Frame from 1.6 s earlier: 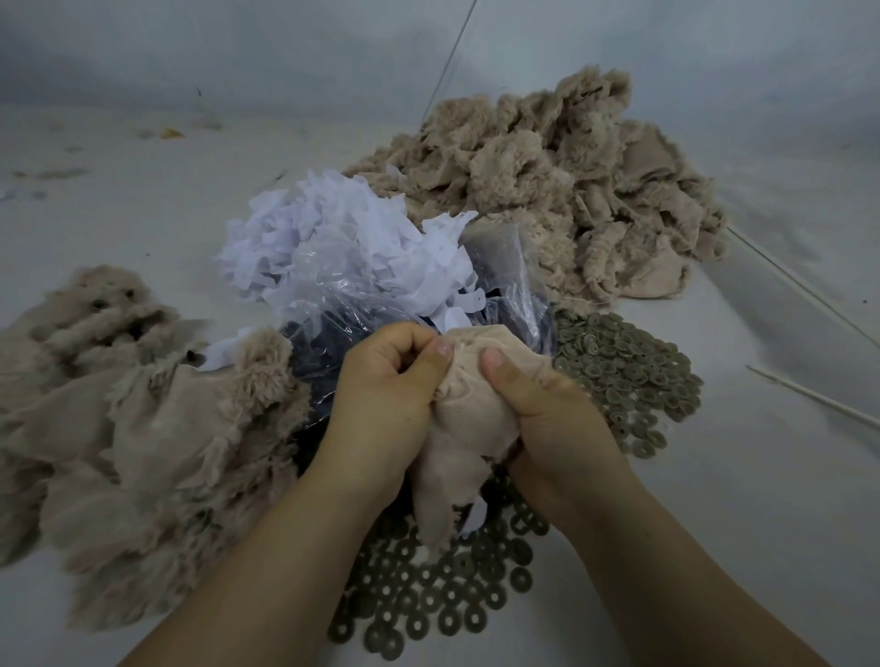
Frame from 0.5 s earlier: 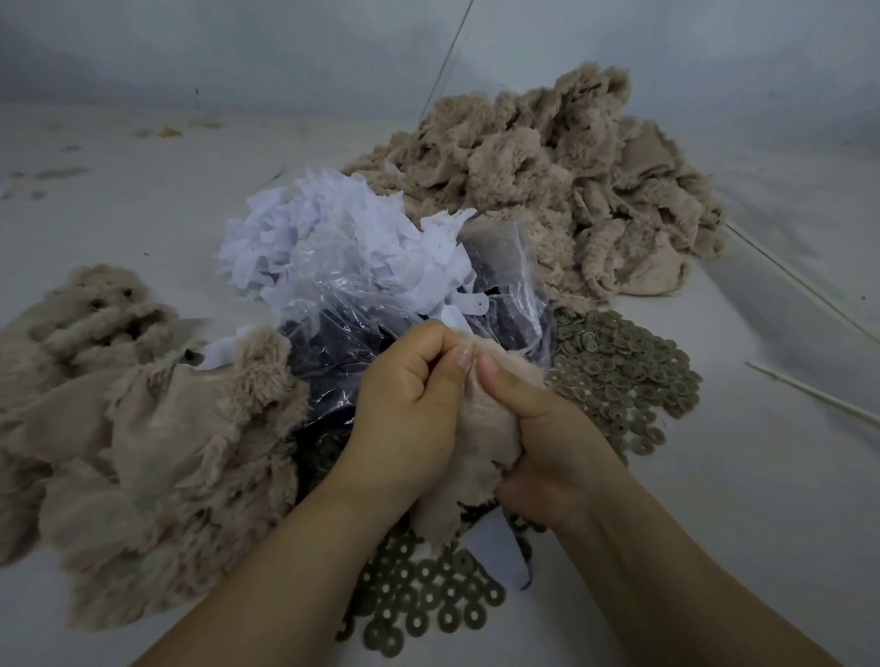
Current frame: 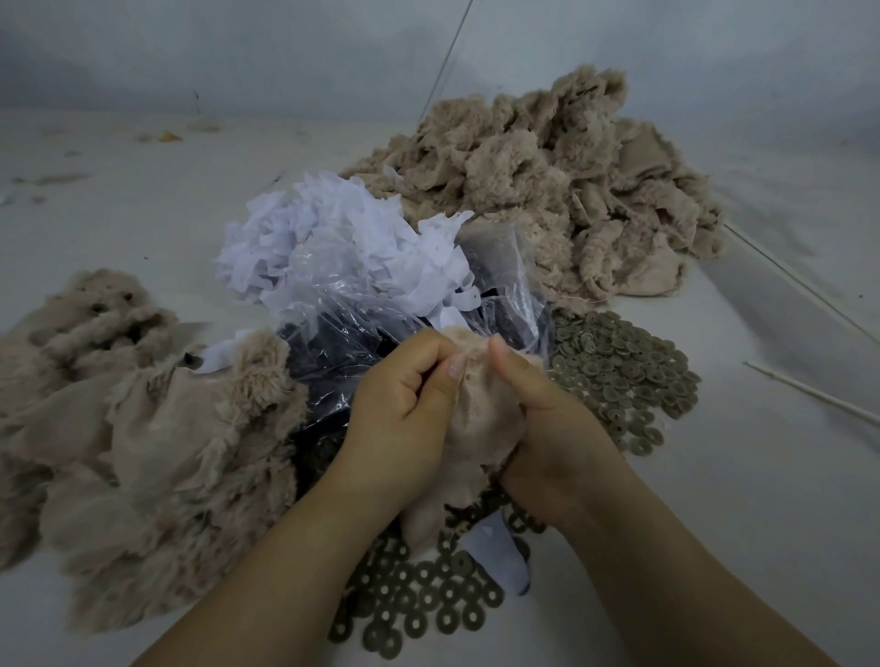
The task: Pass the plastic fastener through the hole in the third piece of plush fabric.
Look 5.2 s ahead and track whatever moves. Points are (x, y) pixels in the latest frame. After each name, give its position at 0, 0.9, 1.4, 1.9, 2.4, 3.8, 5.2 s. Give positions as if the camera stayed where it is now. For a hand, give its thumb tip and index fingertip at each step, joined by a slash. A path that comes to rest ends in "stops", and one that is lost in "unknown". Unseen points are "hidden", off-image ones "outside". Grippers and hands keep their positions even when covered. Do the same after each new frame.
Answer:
beige plush fabric piece: (474, 426) (471, 429) (476, 432) (474, 427) (473, 426) (448, 422) (479, 427)
left hand: (458, 355)/(455, 391) (456, 359)/(461, 385) (457, 362)/(452, 399) (457, 360)/(460, 400) (442, 346)/(448, 395) (404, 323)/(403, 381) (458, 368)/(455, 397)
right hand: (483, 345)/(442, 355) (471, 360)/(441, 359) (473, 357)/(442, 363) (478, 359)/(440, 365) (469, 365)/(439, 366) (448, 379)/(421, 372) (472, 360)/(457, 367)

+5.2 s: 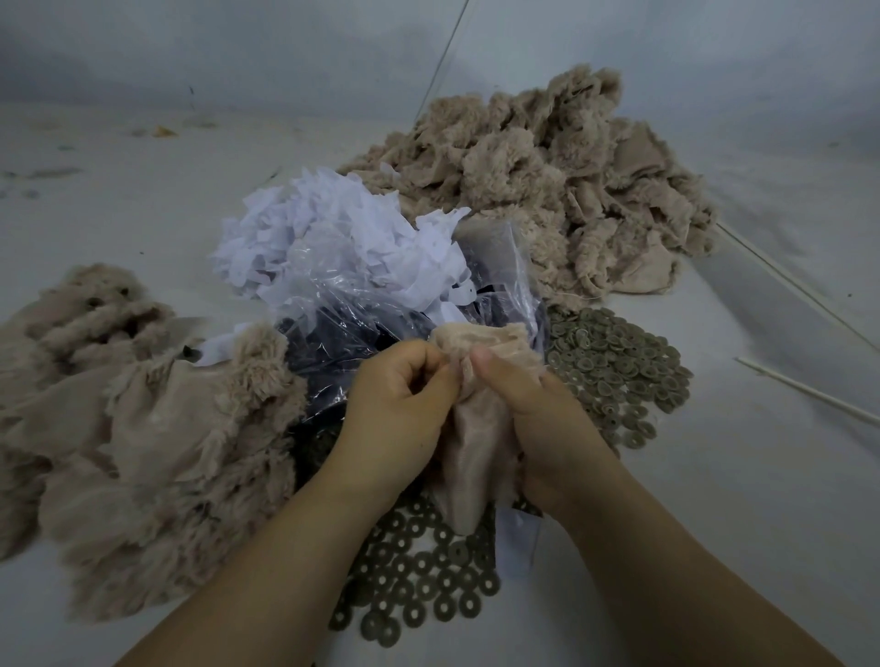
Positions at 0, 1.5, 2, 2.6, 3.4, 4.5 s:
beige plush fabric piece: (476, 419) (468, 398) (442, 395) (416, 397) (412, 402) (425, 404)
clear plastic bag of black fasteners: (396, 316) (396, 316) (391, 303) stops
left hand: (456, 362)/(453, 390) (432, 346)/(438, 375) (405, 332)/(406, 360) (390, 327)/(386, 351) (396, 333)/(391, 355) (409, 337)/(402, 365)
right hand: (470, 353)/(454, 362) (516, 298)/(493, 304) (503, 370)/(505, 362) (524, 383)/(515, 372) (498, 391)/(483, 384) (519, 282)/(523, 290)

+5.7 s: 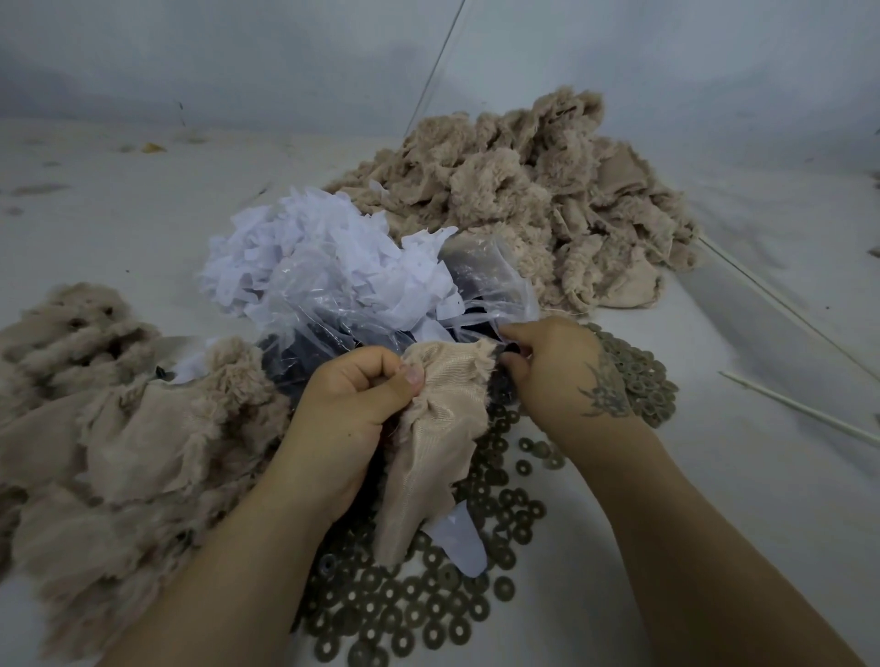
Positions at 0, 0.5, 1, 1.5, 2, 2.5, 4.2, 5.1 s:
beige plush fabric piece: (436, 433) (436, 432) (452, 437) (458, 443) (464, 453) (457, 460) (463, 445) (441, 468)
left hand: (423, 371)/(419, 396) (425, 370)/(418, 396) (448, 381)/(444, 401) (445, 384)/(433, 406) (462, 390)/(436, 409) (430, 386)/(441, 367) (442, 416)/(463, 398) (450, 396)/(447, 385)
right hand: (504, 348)/(497, 325) (525, 351)/(514, 339) (451, 406)/(436, 383) (463, 407)/(448, 384) (459, 382)/(442, 376) (451, 393)/(444, 381) (574, 366)/(571, 362) (464, 381)/(455, 357)

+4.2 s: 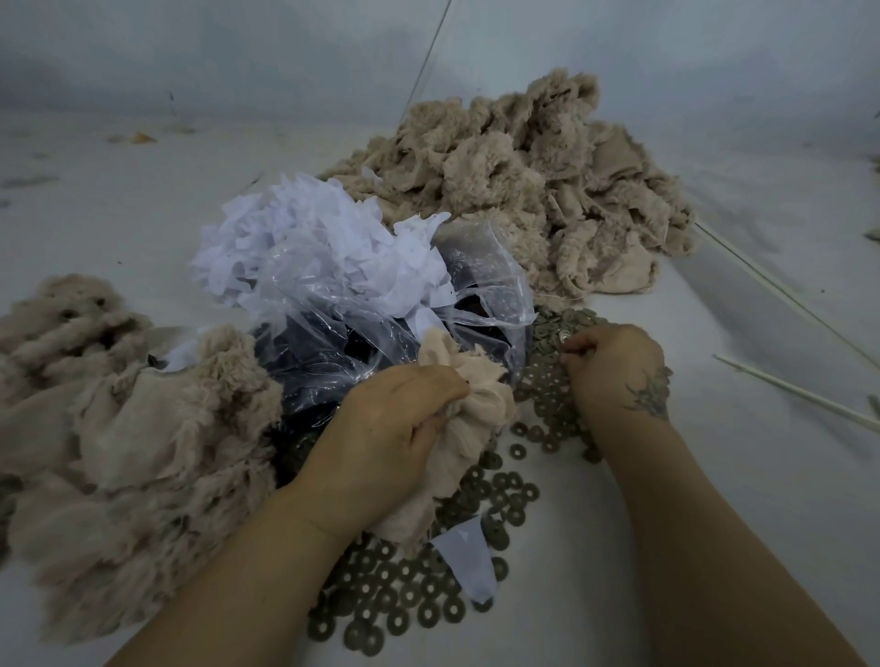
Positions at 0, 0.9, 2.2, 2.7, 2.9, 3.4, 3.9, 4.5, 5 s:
beige plush fabric piece: (457, 429) (434, 451) (438, 443) (451, 438) (456, 431) (453, 411) (447, 435) (442, 452) (422, 479)
clear plastic bag of black fasteners: (382, 325) (382, 325) (382, 325) (382, 325) (382, 325) (382, 325) (382, 325) (382, 325) (340, 320)
small black plastic fastener: hidden hidden (436, 363) (457, 401) (454, 403) hidden hidden (439, 417) hidden
olive round washer: hidden (445, 362) (439, 366) (457, 401) (454, 404) hidden hidden (438, 418) hidden
left hand: (435, 401)/(456, 383) (443, 381)/(440, 369) (432, 374)/(427, 375) (416, 399)/(464, 368) (424, 391)/(438, 394) (435, 384)/(434, 388) (439, 368)/(443, 383) (441, 374)/(437, 401) (427, 400)/(417, 427)
right hand: (568, 351)/(565, 348) (456, 365)/(447, 341) (448, 362)/(447, 370) (462, 352)/(437, 385) (469, 346)/(436, 352) (451, 353)/(419, 366) (443, 362)/(403, 381) (449, 361)/(427, 385) (372, 348)/(344, 350)

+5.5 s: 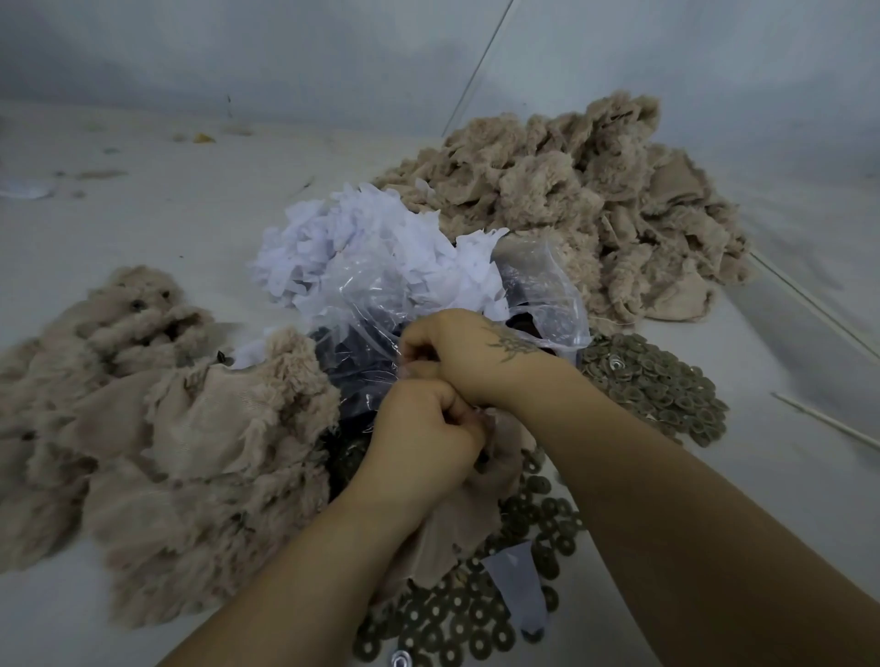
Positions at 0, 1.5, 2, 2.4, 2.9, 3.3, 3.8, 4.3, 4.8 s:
beige plush fabric piece: (463, 502) (475, 501) (499, 466) (505, 456) (507, 458) (499, 465) (497, 468) stops
clear plastic bag of black fasteners: (392, 333) (411, 337) (439, 338) stops
small black plastic fastener: hidden hidden (496, 423) (499, 428) (497, 441) (486, 442) hidden hidden hidden
olive round washer: hidden hidden (496, 423) (497, 428) (496, 442) (485, 443) hidden hidden hidden
left hand: (480, 415)/(473, 438) (491, 411)/(475, 436) (500, 377)/(501, 399) (515, 388)/(514, 400) (503, 397)/(501, 415) (496, 400)/(486, 420) (492, 403)/(489, 411) (498, 404)/(511, 395) (485, 405)/(510, 396)
right hand: (404, 368)/(404, 370) (442, 357)/(419, 337) (554, 413)/(560, 406) (506, 407)/(480, 401) (501, 410)/(491, 392) (552, 358)/(493, 381) (508, 400)/(502, 396) (505, 394)/(563, 329) (502, 405)/(493, 381)

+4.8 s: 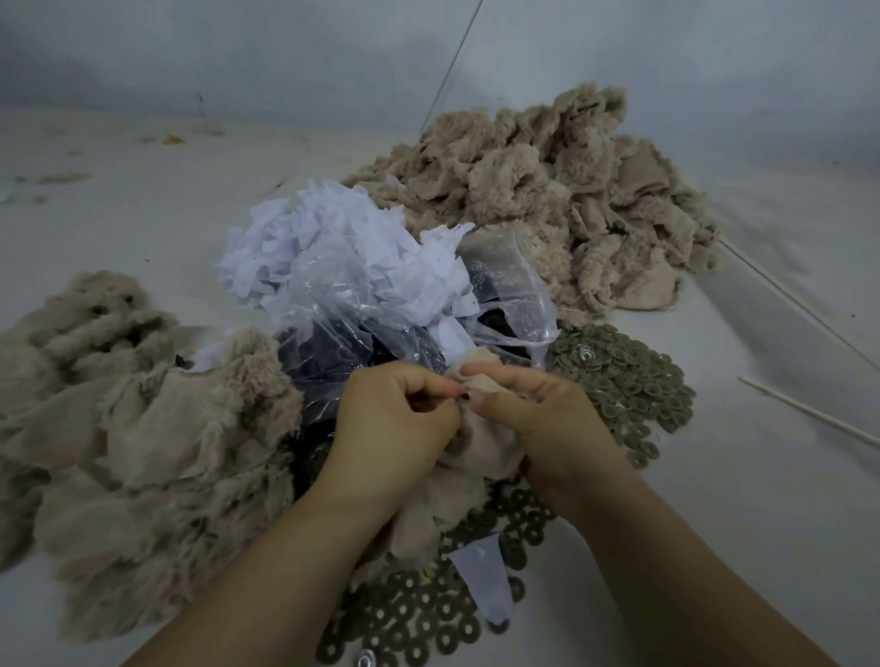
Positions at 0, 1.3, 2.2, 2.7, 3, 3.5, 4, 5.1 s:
beige plush fabric piece: (461, 465) (439, 477) (448, 465) (437, 466) (442, 453) (460, 445) (471, 456) (461, 461)
small black plastic fastener: hidden (451, 443) (460, 440) (455, 425) (458, 395) (490, 407) (499, 431) (480, 421)
olive round washer: hidden (451, 443) (459, 440) (454, 423) (458, 396) (487, 407) (496, 430) (478, 421)
white fabric backing piece: (451, 340) (478, 348) (492, 514) stops
white backing piece with a hole: hidden hidden hidden (495, 340) (503, 343) (519, 345) (520, 356) (469, 297)
left hand: (451, 400)/(473, 391) (457, 342)/(469, 335) (465, 309)/(465, 312) (503, 345)/(507, 346) (499, 338)/(498, 348) (432, 324)/(459, 302) (485, 337)/(497, 337) (459, 315)/(467, 330)
right hand: (469, 399)/(459, 376) (472, 409)/(461, 389) (481, 409)/(476, 391) (476, 386)/(476, 331) (475, 356)/(465, 346) (504, 368)/(510, 387) (501, 390)/(506, 389) (489, 380)/(485, 379)

